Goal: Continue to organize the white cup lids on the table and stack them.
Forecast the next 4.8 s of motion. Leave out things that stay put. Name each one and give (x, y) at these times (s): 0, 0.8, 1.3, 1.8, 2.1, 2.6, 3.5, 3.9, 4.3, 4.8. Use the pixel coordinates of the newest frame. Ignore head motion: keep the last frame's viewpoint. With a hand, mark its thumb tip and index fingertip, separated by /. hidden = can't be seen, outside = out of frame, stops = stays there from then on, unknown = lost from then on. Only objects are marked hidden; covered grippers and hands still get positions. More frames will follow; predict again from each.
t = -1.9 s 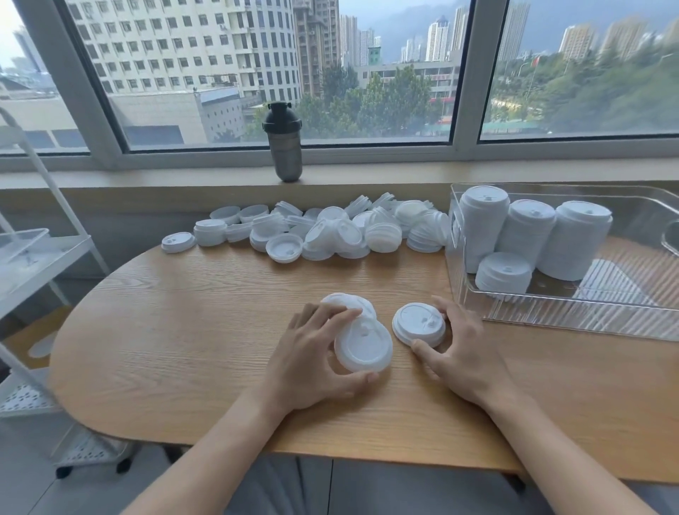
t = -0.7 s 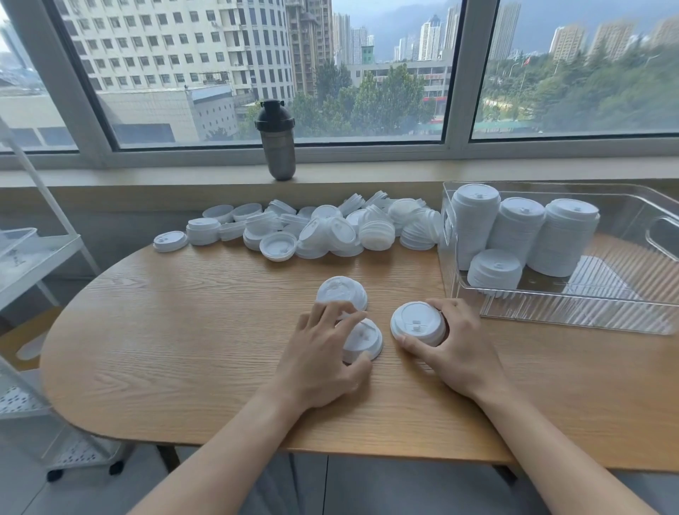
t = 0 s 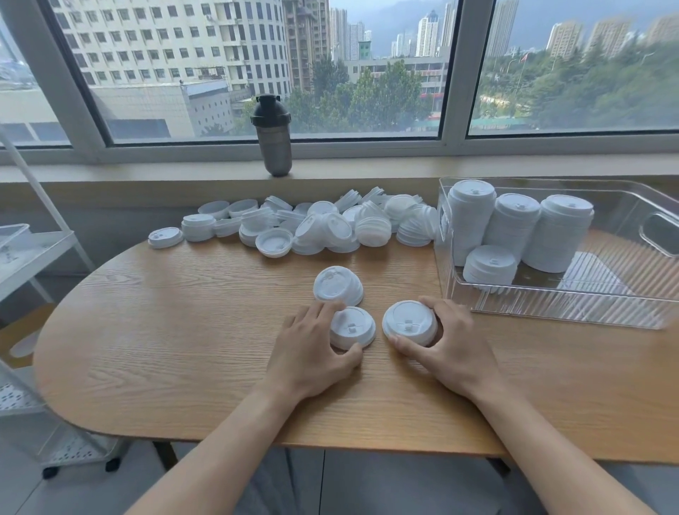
stack of white cup lids: (410, 323) (407, 321) (405, 326) (409, 324) (404, 327) (398, 340) (395, 339) (392, 329) (386, 310) (387, 313)
white cup lid: (351, 328) (332, 318) (349, 343) (355, 351) (352, 349) (364, 320) (394, 333) hidden hidden hidden
left hand: (363, 344)/(345, 306) (340, 340)/(321, 295) (359, 368)/(344, 317) (366, 376)/(351, 324) (357, 374)/(346, 317) (373, 345)/(356, 300) (401, 354)/(384, 308) (338, 305)/(328, 264) (359, 311)/(323, 263) (358, 313)/(336, 261)
right hand: (392, 341)/(417, 301) (346, 373)/(366, 317) (413, 336)/(414, 302) (398, 342)/(412, 296) (401, 340)/(415, 293) (411, 316)/(411, 295) (407, 325)/(402, 316) (388, 351)/(395, 303) (379, 327)/(390, 289) (382, 332)/(394, 289)

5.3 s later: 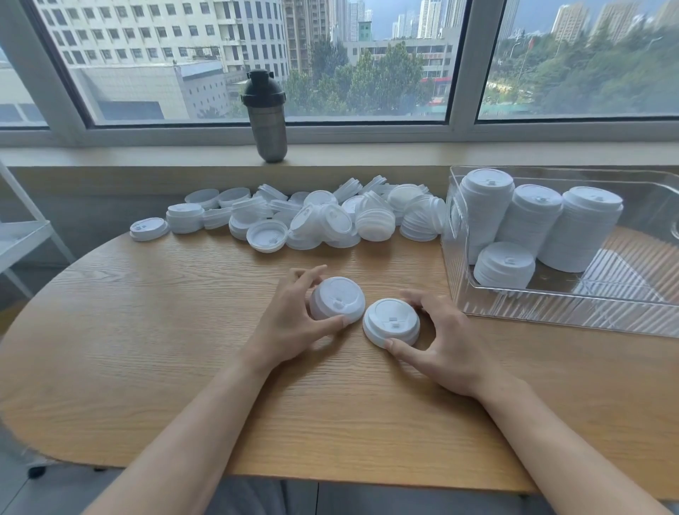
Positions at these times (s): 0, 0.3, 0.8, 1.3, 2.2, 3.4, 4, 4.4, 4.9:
stack of white cup lids: (392, 323) (392, 323) (401, 332) (407, 329) (404, 330) stops
short stack of white cup lids: (337, 301) (339, 302) (363, 299) hidden hidden (340, 302) (337, 301) (335, 298) (335, 291)
left hand: (348, 322)/(326, 267) (343, 317)/(333, 269) (380, 319)/(360, 277) (421, 341)/(396, 294) (420, 356)/(395, 299) (352, 319)/(335, 278) (350, 319)/(328, 274) (351, 315)/(322, 272) (350, 308)/(325, 267)
right hand: (386, 344)/(398, 293) (387, 345)/(397, 294) (411, 312)/(404, 285) (437, 303)/(413, 294) (420, 315)/(409, 297) (387, 346)/(404, 301) (386, 349)/(401, 303) (386, 355)/(405, 301) (385, 359)/(402, 304)

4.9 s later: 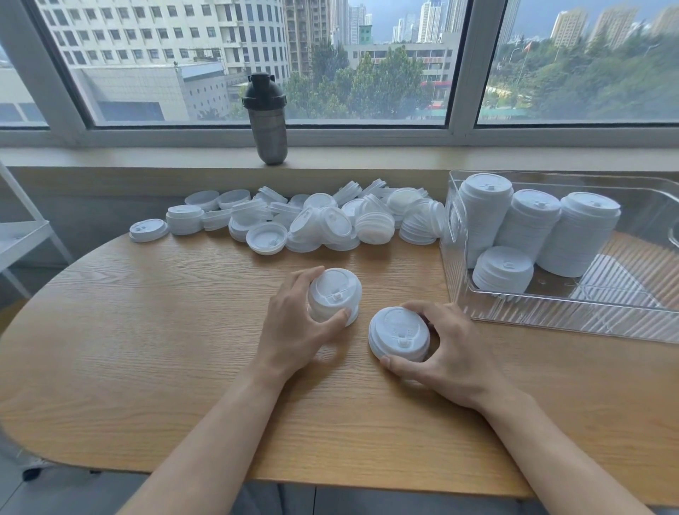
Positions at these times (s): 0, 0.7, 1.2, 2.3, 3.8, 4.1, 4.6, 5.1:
short stack of white cup lids: (334, 294) (336, 296) (344, 295) (331, 302) (333, 307) (332, 306) (385, 310) (393, 327)
left hand: (349, 311)/(325, 270) (350, 312)/(327, 271) (356, 314)/(336, 271) (401, 348)/(386, 297) (352, 317)/(316, 268) (352, 321)/(320, 274) (385, 336)/(369, 281) (398, 354)/(385, 296)
right hand: (383, 362)/(401, 308) (393, 359)/(396, 299) (376, 359)/(395, 310) (425, 314)/(412, 297) (386, 351)/(401, 303) (390, 346)/(398, 308) (426, 304)/(409, 300) (413, 323)/(401, 311)

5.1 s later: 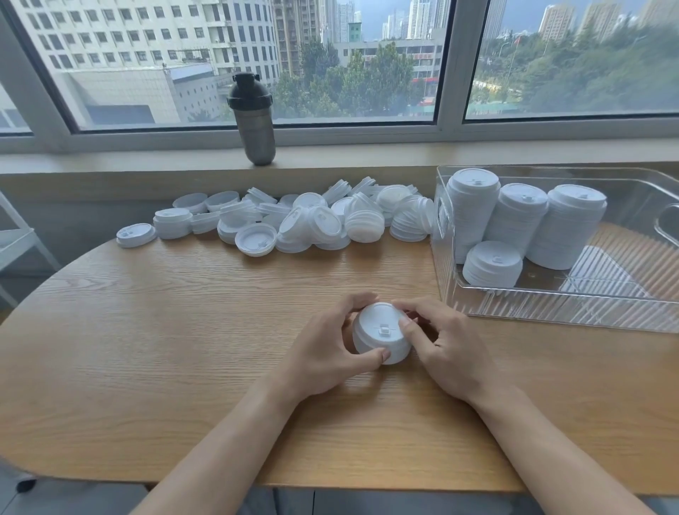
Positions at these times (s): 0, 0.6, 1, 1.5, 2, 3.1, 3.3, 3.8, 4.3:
stack of white cup lids: (382, 334) (380, 330) (333, 296) (319, 281) (339, 285) (390, 330) (388, 333) stops
white cup lid: (256, 239) (256, 239) (256, 239) (254, 239) (287, 268) (334, 290) (333, 292) (327, 306) (335, 313)
left hand: (388, 352)/(374, 294) (309, 298)/(306, 277) (270, 267)/(238, 235) (271, 249)/(239, 224) (297, 293)/(279, 243) (350, 320)/(323, 260) (347, 322)/(320, 256) (330, 328)/(327, 267) (353, 331)/(326, 279)
right hand: (403, 320)/(390, 309) (366, 362)/(385, 290) (321, 326)/(338, 262) (310, 308)/(322, 253) (323, 309)/(344, 257) (371, 360)/(395, 292) (370, 363)/(393, 293) stops

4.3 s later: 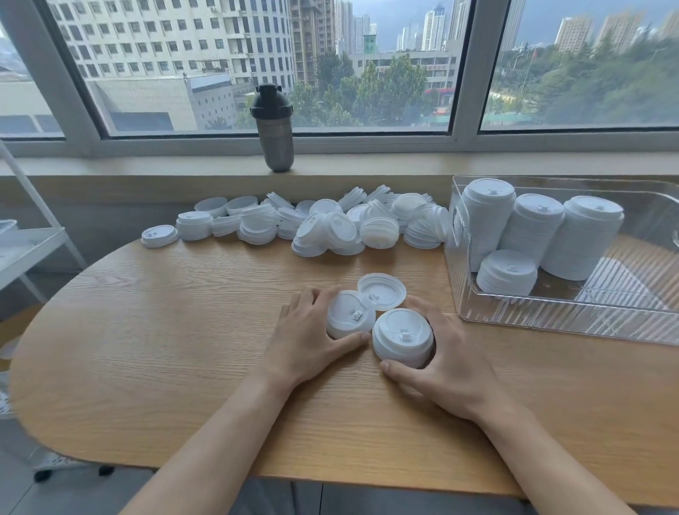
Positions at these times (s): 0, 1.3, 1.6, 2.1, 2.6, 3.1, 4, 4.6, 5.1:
stack of white cup lids: (403, 339) (393, 342) (392, 340) (408, 328) (411, 323) (397, 331) (399, 335) (395, 333) (395, 330)
white cup lid: (350, 315) (392, 328) (392, 330) hidden hidden hidden hidden hidden hidden
white cup lid: (382, 291) (382, 291) (382, 291) (382, 291) (371, 282) (372, 282) (381, 310) (393, 316) (396, 317)
left hand: (368, 333)/(342, 282) (400, 363)/(385, 303) (402, 363)/(385, 306) (368, 320)/(348, 275) (379, 311)/(358, 268) (387, 309)/(364, 258) (401, 325)/(371, 272) (396, 336)/(385, 287) (407, 344)/(389, 293)
right hand: (384, 369)/(403, 299) (417, 326)/(404, 309) (414, 326)/(403, 311) (392, 352)/(416, 296) (395, 344)/(420, 291) (387, 359)/(403, 299) (383, 363)/(403, 298) (382, 359)/(403, 299) (386, 360)/(413, 293)

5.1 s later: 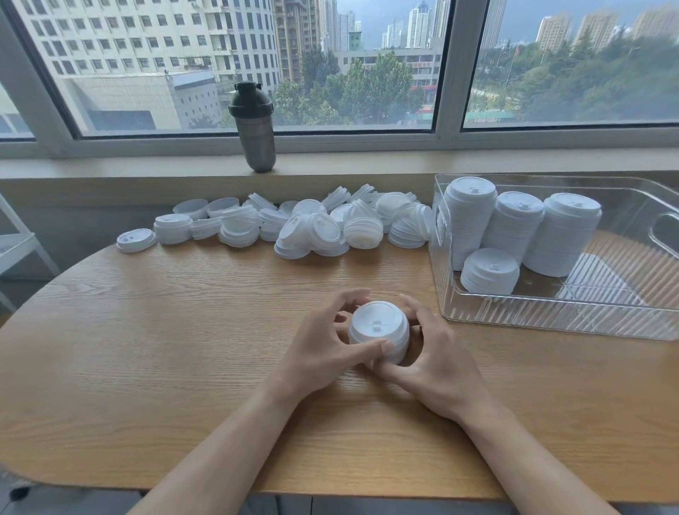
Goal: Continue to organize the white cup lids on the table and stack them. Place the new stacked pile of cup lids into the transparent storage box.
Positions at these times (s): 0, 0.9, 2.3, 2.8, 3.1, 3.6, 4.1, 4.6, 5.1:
stack of white cup lids: (379, 333) (378, 334) (510, 251) (497, 255) (497, 255) (494, 256) (496, 256) (496, 256) hidden
left hand: (391, 348)/(372, 295) (370, 330)/(370, 307) (427, 299)/(424, 282) (430, 300)/(426, 286) (430, 300)/(426, 287) (429, 301)/(424, 287) (401, 318)/(400, 306) (248, 293)/(243, 275) (293, 259)/(276, 226)
right hand: (369, 365)/(396, 295) (379, 334)/(387, 303) (497, 272)/(524, 228) (487, 274)/(510, 238) (490, 279)/(515, 249) (481, 276)/(521, 239) (434, 333)/(439, 313) (311, 315)/(316, 285) (303, 251)/(336, 222)

